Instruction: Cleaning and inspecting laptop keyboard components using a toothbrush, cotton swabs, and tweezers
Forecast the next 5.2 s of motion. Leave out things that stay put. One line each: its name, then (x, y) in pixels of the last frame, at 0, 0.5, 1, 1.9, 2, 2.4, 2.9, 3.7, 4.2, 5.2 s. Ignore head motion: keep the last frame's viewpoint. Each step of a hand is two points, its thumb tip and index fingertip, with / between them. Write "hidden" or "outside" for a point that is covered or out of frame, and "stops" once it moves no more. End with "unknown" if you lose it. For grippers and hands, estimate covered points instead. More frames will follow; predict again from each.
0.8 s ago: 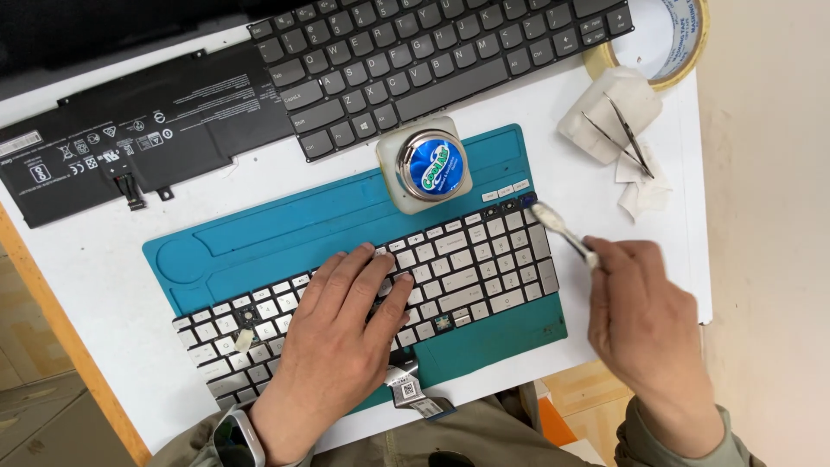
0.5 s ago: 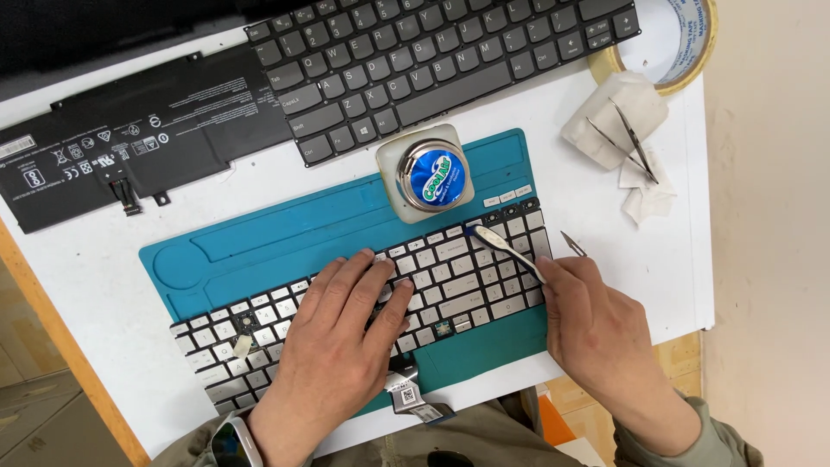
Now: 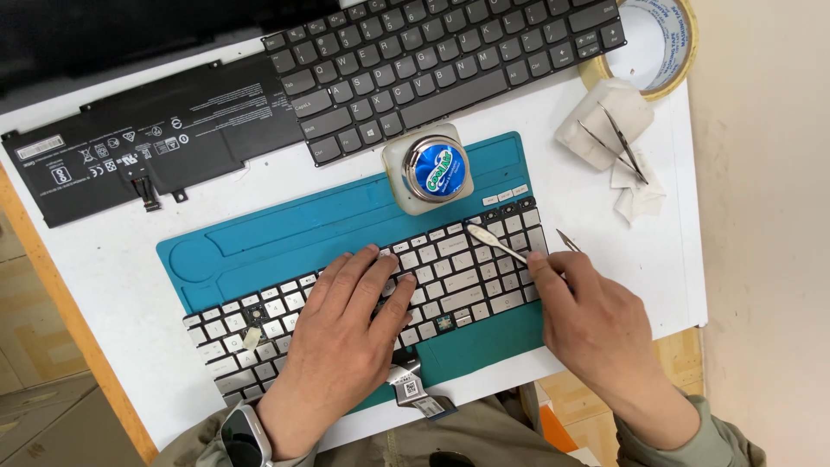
white and blue toothbrush: (525, 259) (644, 242) (657, 246) (635, 128) (620, 122) (686, 134) (693, 181) (327, 349) (432, 427) (663, 238)
plastic solvent bottle with blue-labelled metal cap: (429, 170) (429, 170) (374, 188) (515, 136) (543, 118) (602, 101) (594, 99) stops
white folded tissue pad: (603, 123) (603, 123) (603, 123) (603, 123) (598, 128) (637, 148) (616, 182) (604, 171) stops
black tweezers: (619, 147) (619, 147) (619, 147) (619, 147) (619, 142) (650, 179) (615, 219) (616, 256) stops
left hand: (404, 307)/(410, 279) (394, 291)/(366, 251) (392, 229)/(349, 152) (528, 190)/(504, 105) (551, 175)/(533, 88) (602, 157)/(593, 71) (527, 179)/(547, 77) (224, 419)/(230, 388) outside/(412, 435) (472, 204)/(474, 191)
right hand: (562, 282)/(537, 255) (661, 261)/(657, 237) (675, 265)/(671, 245) (573, 176)/(661, 85) (582, 165)/(641, 90) (617, 178)/(675, 134) (618, 214)/(678, 157) (762, 259)/(719, 206) (452, 450)/(456, 385) (661, 247)/(667, 222)

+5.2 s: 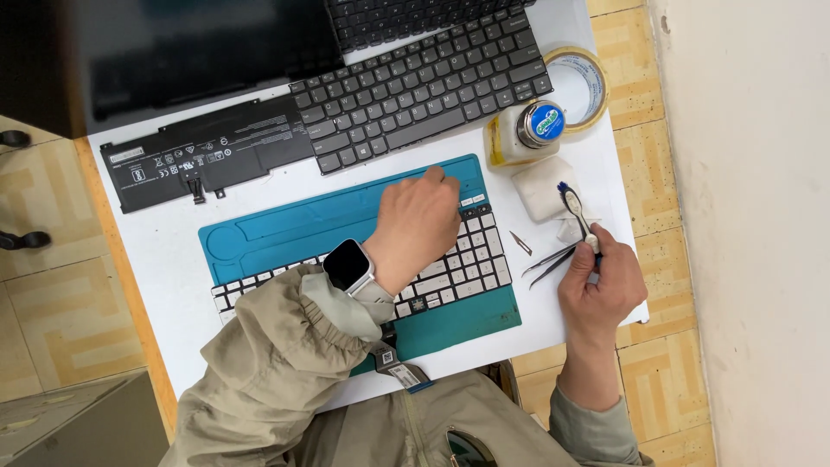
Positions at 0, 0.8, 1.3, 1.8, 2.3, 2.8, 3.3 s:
white and blue toothbrush: (590, 239) (443, 293) (429, 304) (431, 296) (431, 298) (433, 295) (436, 280)
small silver keycap: hidden (382, 280) (371, 286) (368, 292) (365, 291) (365, 289) hidden
left hand: (442, 212)/(444, 201) (378, 290)/(389, 266) (369, 296)/(374, 273) (366, 296)/(374, 283) (364, 294)/(371, 281) (361, 294)/(371, 278) (358, 294)/(346, 259)
right hand: (586, 244)/(595, 227) (448, 301)/(448, 284) (439, 314)/(432, 294) (447, 299)/(435, 284) (443, 304)/(434, 285) (442, 296)/(437, 280) (442, 284)/(439, 268)

